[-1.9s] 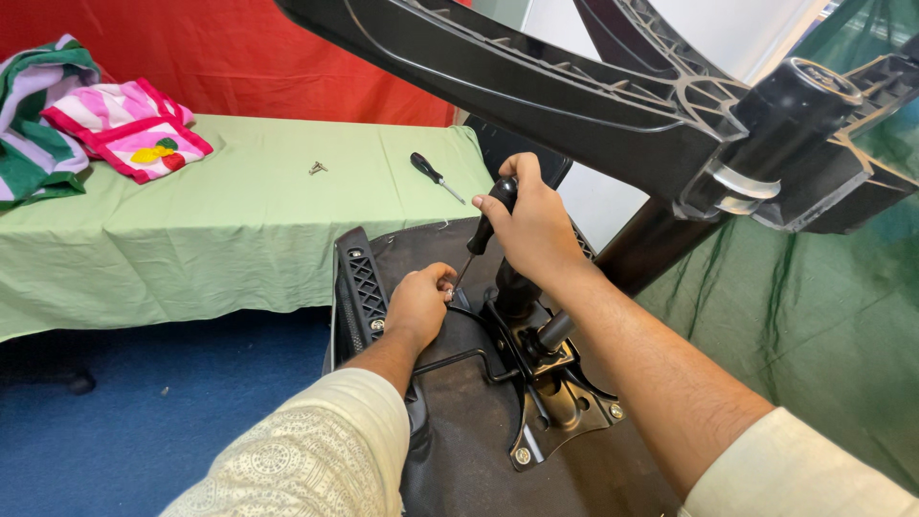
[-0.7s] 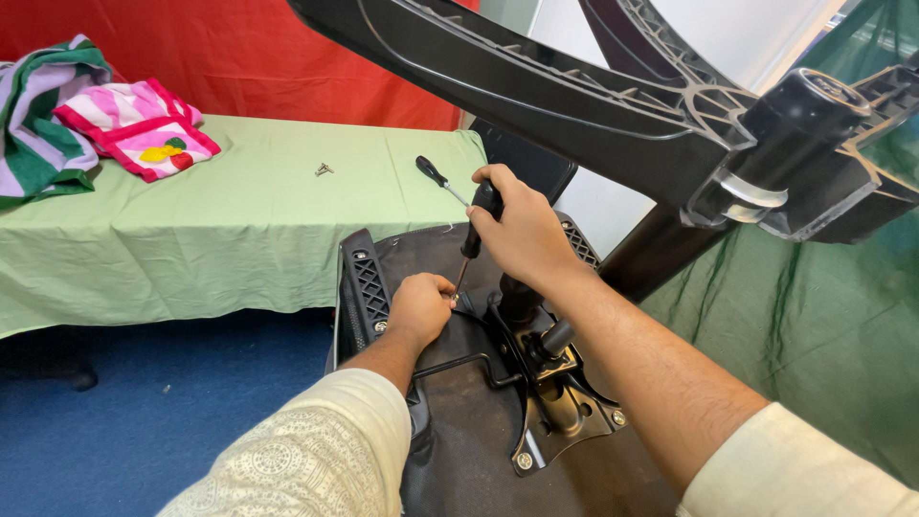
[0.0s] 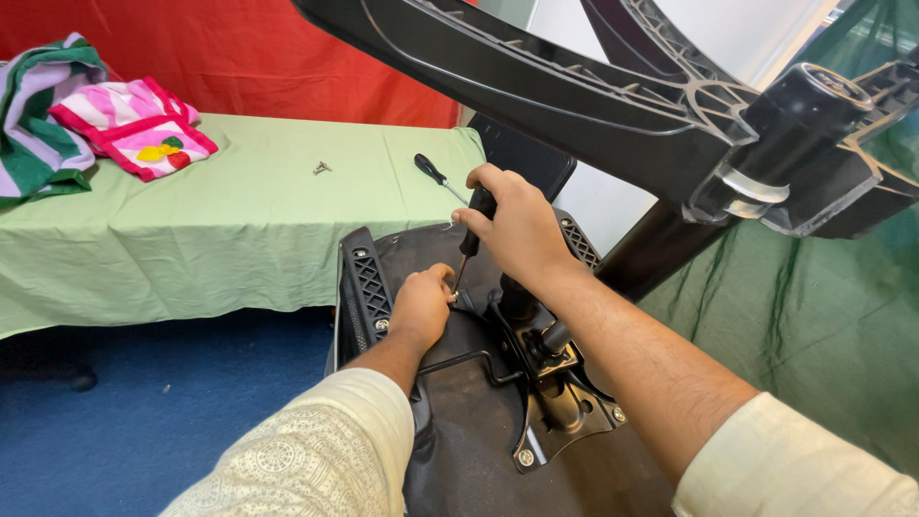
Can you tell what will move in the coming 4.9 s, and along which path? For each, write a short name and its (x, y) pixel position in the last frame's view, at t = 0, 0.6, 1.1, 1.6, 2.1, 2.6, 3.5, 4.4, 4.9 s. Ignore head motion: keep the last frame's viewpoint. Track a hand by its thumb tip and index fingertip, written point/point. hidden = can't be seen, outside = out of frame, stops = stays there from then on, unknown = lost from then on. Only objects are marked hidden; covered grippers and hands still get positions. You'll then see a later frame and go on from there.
large black-handled screwdriver: (474, 234) (465, 228) (464, 235) (455, 238) (460, 233) (464, 227) stops
left hand: (441, 299)/(452, 277) (445, 298)/(452, 284) (449, 296)/(451, 293) (452, 297)/(448, 294) (443, 299)/(454, 277) (490, 243)/(471, 226) (477, 243)/(478, 238) (487, 253)/(474, 229) (482, 249)/(474, 234)
right hand: (457, 217)/(475, 186) (442, 209)/(458, 166) (452, 221)/(447, 177) (443, 222)/(426, 184) (439, 209)/(452, 171) (449, 210)/(471, 174) (460, 204)/(469, 189) stops

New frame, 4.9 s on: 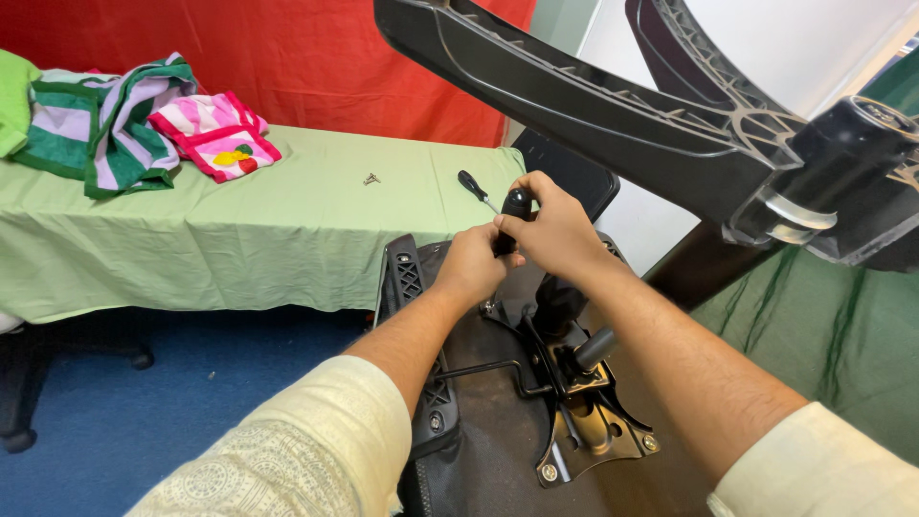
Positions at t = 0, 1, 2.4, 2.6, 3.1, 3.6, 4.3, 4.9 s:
large black-handled screwdriver: (505, 238) (501, 241) (523, 233) (537, 231) (547, 228) (545, 227) (562, 215) (544, 244)
left hand: (519, 261)/(511, 246) (516, 259)/(506, 254) (505, 298)/(487, 298) (502, 305)/(482, 307) (497, 305)/(481, 305) (496, 300)/(486, 306) (505, 302)/(488, 304) (503, 306)/(489, 303)
right hand: (502, 221)/(515, 200) (490, 227)/(485, 191) (515, 210)/(523, 184) (532, 203)/(544, 180) (541, 201)/(555, 176) (543, 200)/(557, 175) (540, 214)/(557, 187) (544, 213)/(560, 182)

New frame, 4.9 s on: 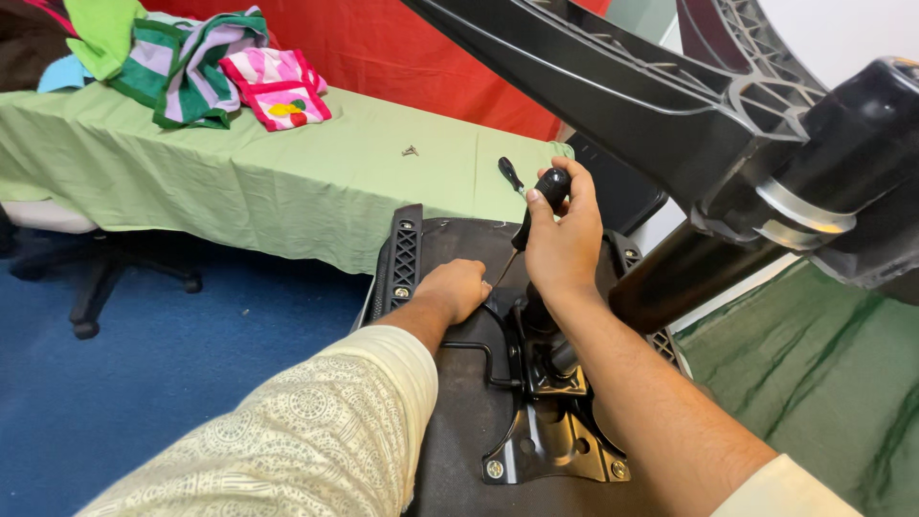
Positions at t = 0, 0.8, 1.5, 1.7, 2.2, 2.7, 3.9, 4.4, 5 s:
large black-handled screwdriver: (527, 225) (523, 219) (525, 221) (518, 222) (526, 222) (518, 223) (510, 220) (502, 218) (498, 218)
right hand: (532, 193)/(554, 163) (533, 183)/(556, 157) (531, 188)/(555, 164) (512, 191)/(544, 157) (536, 184)/(553, 165) (517, 183)/(542, 158) (512, 177)/(533, 139) (499, 185)/(513, 153) (498, 191)/(502, 151)

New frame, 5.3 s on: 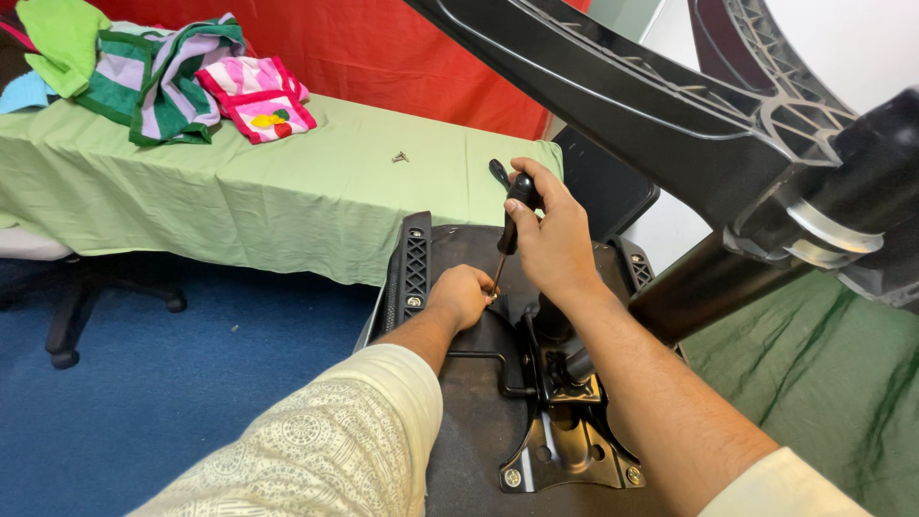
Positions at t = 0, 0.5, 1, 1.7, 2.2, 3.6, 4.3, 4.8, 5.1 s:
large black-handled screwdriver: (511, 231) (511, 233) (508, 232) (504, 228) (503, 227) (522, 216) (518, 224) (524, 207) (519, 212)
left hand: (489, 298)/(493, 289) (495, 291)/(496, 263) (509, 267)/(510, 262) (518, 248)/(523, 232) (521, 250)/(507, 235) (541, 242)/(544, 242) (542, 248)/(545, 252) (540, 222)/(534, 230) (541, 230)/(543, 240)
right hand: (509, 202)/(515, 162) (487, 206)/(516, 176) (509, 189)/(512, 164) (494, 184)/(512, 148) (491, 199)/(503, 176) (513, 206)/(527, 179) (515, 199)/(521, 166) (510, 194)/(530, 172) (515, 196)/(534, 155)

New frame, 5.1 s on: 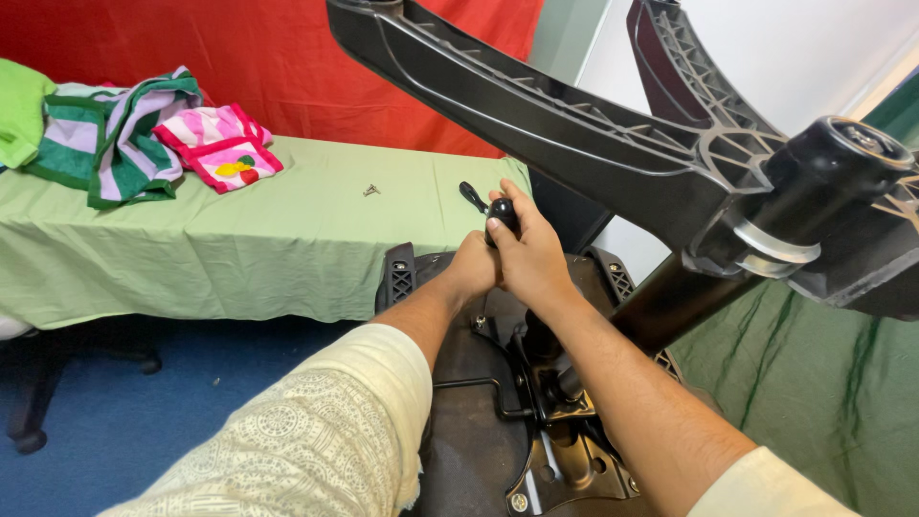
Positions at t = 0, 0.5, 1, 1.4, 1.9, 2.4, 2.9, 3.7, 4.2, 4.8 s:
large black-handled screwdriver: (495, 234) (504, 228) (510, 228) (515, 222) (498, 229) (496, 232) (497, 240) (497, 240) (505, 243) (515, 255)
left hand: (518, 248)/(521, 258) (511, 244)/(502, 250) (524, 256)/(529, 260) (531, 252)/(516, 248) (520, 265)/(516, 270) (517, 245)/(515, 261) (519, 257)/(517, 248) (520, 253)/(518, 258) (528, 260)/(524, 271) (462, 305)/(476, 297)
right hand: (489, 221)/(502, 180) (491, 218)/(505, 193) (484, 213)/(490, 199) (493, 205)/(501, 215) (488, 213)/(495, 187) (485, 207)/(495, 200) (484, 218)/(500, 194) (482, 220)/(498, 202) (499, 216)/(500, 205) (513, 225)/(536, 201)

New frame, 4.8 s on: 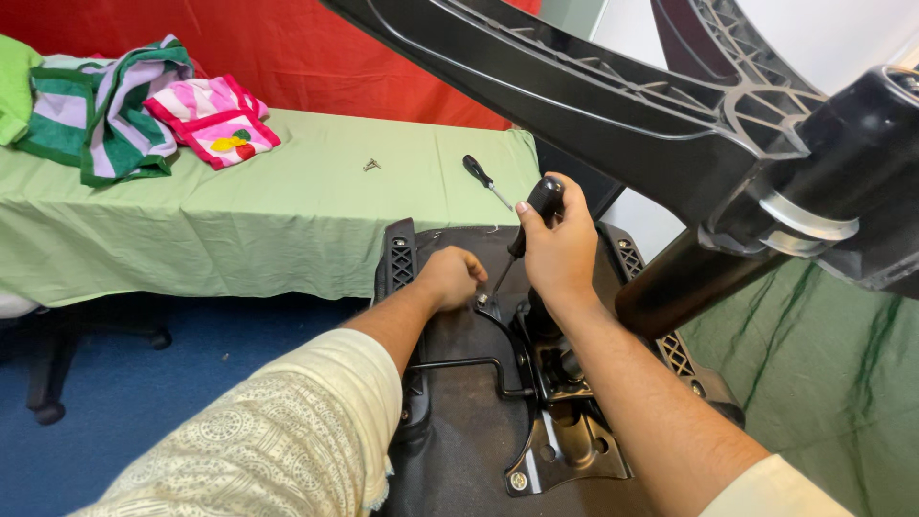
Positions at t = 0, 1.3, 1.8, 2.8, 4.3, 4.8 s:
large black-handled screwdriver: (524, 234) (511, 218) (500, 216) (513, 219) (500, 223) (505, 228)
left hand: (469, 286)/(484, 277) (522, 229)/(518, 222) (524, 235)/(518, 244) (530, 229)/(527, 227) (516, 241)/(510, 228) (512, 257)/(503, 238)
right hand: (522, 202)/(546, 177) (501, 215)/(528, 176) (495, 199)/(499, 172) (506, 191)/(521, 173) (493, 204)/(506, 177) (509, 211)/(512, 174)

